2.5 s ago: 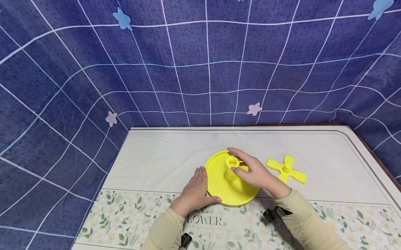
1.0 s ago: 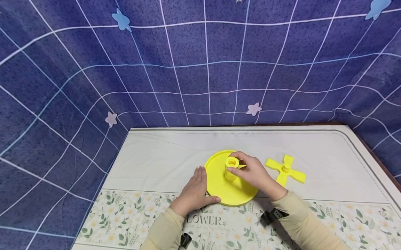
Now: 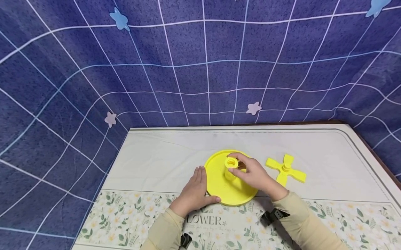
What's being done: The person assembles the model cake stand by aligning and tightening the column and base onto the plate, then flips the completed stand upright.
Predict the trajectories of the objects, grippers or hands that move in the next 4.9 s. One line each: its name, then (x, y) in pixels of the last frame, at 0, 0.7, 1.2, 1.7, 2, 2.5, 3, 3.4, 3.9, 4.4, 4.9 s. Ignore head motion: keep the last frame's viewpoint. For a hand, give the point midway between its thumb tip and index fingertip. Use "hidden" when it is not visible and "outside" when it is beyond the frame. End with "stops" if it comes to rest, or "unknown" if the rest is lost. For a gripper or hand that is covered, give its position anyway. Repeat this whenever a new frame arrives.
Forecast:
yellow cross-shaped base: (286, 169) (286, 169) (286, 169) (286, 169) (286, 169) (286, 169) (286, 169) (286, 169) (286, 169) (284, 165) (277, 157)
right hand: (224, 164) (223, 160) (224, 163) (224, 163) (223, 160) (223, 163) (224, 162) (239, 160) (295, 176) (296, 170) (280, 151)

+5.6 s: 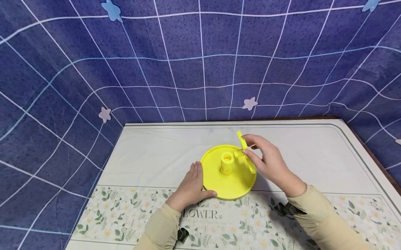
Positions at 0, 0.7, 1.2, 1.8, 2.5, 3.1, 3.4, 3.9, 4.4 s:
yellow cross-shaped base: (245, 153) (228, 153) stops
right hand: (239, 145) (214, 161) (210, 164) (235, 146) (237, 163) (227, 170) (238, 155) (240, 157) (232, 171)

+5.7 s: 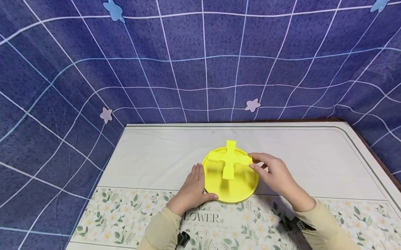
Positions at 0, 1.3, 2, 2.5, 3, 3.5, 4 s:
right hand: (245, 160) (245, 155) (246, 164) (237, 173) (238, 168) (241, 154) (241, 156)

